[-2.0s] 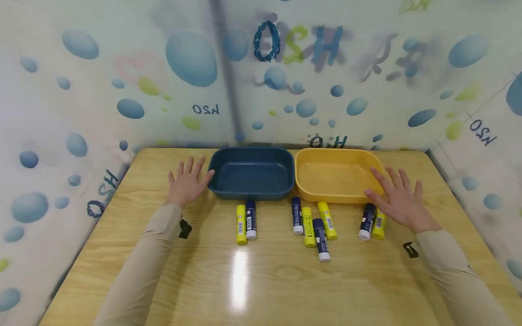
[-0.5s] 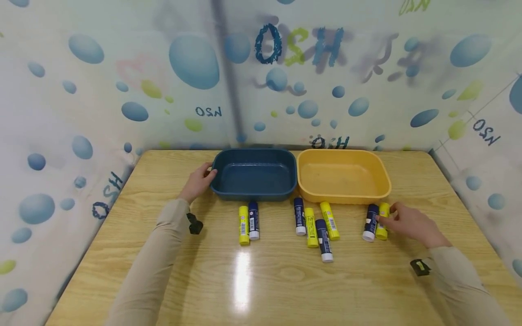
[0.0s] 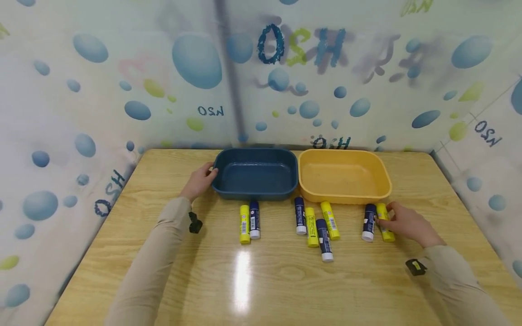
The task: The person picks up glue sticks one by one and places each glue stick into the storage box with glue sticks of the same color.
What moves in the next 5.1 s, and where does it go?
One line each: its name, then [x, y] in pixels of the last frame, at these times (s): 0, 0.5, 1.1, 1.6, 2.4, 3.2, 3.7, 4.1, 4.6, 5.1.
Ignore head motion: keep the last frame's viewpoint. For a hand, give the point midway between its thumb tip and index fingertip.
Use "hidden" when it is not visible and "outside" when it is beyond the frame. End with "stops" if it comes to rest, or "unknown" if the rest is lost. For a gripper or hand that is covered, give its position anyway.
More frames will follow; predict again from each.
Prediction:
yellow glue stick: [385, 223] [387, 225] [377, 228] [375, 231] [368, 234] [363, 228] [355, 206] [343, 189] [325, 169] [319, 168]
right hand: [379, 218] [380, 221] [369, 227] [368, 231] [362, 231] [357, 225] [350, 203] [337, 187] [320, 167] [314, 169]

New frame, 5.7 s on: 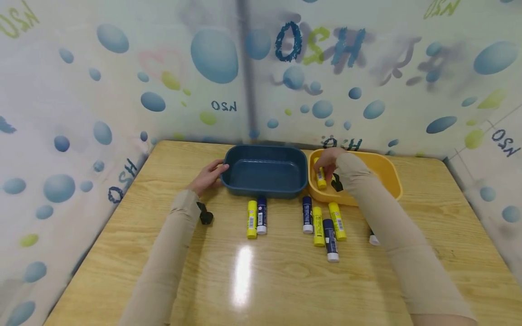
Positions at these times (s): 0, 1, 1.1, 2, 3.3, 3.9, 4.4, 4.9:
dark blue glue stick: [374, 238] [374, 238] [374, 238] [374, 238] [374, 238] [394, 229] [398, 234] [386, 233]
right hand: [314, 172] [321, 172] [324, 176] [347, 226] [363, 232] [371, 216] [372, 231] [357, 231]

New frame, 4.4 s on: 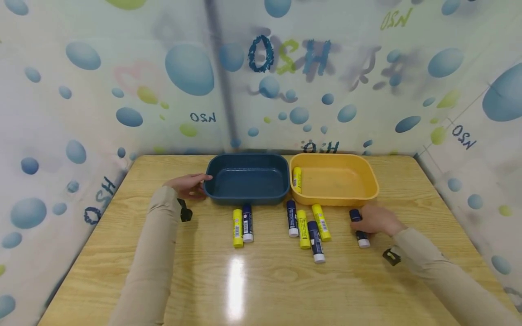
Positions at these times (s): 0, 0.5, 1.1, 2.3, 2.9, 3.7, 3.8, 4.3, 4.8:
dark blue glue stick: [360, 228] [347, 229] [322, 226] [286, 193] [268, 172] [262, 182] stops
right hand: [352, 229] [338, 230] [313, 223] [281, 192] [264, 173] [255, 177] stops

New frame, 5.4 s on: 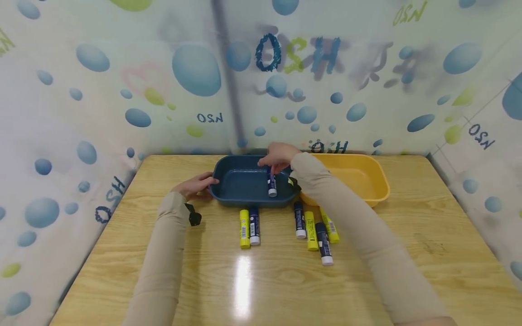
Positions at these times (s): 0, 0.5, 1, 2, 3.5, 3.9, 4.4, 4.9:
yellow glue stick: [331, 228] [331, 228] [331, 228] [329, 223] [329, 225] [334, 222] [338, 209] [337, 192]
right hand: [260, 166] [268, 185] [288, 197] [326, 226] [320, 224] [325, 221] [330, 210] [330, 191]

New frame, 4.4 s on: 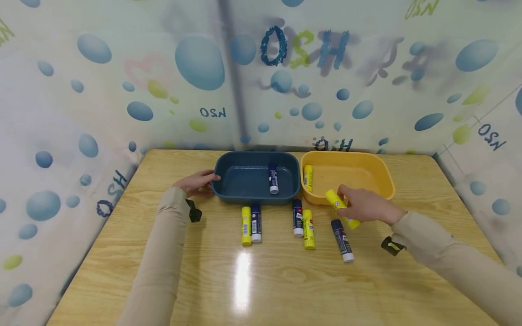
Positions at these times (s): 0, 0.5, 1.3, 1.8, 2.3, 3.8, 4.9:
yellow glue stick: [343, 209] [342, 191] [332, 173] [327, 174] [324, 177] [317, 178] [317, 178]
right hand: [334, 209] [334, 190] [325, 173] [320, 173] [318, 175] [324, 180] [320, 199]

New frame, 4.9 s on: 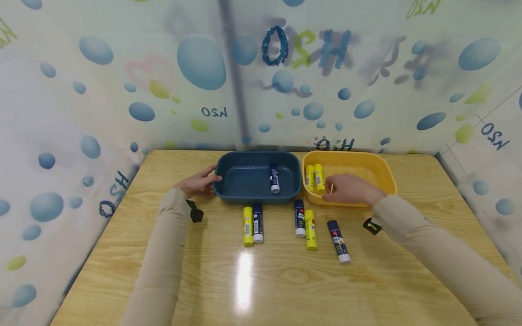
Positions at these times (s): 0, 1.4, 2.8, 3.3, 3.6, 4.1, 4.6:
dark blue glue stick: [338, 242] [338, 242] [333, 242] [330, 238] [328, 231] [317, 218] [301, 205]
right hand: [321, 199] [332, 234] [326, 236] [322, 234] [320, 226] [311, 211] [295, 197]

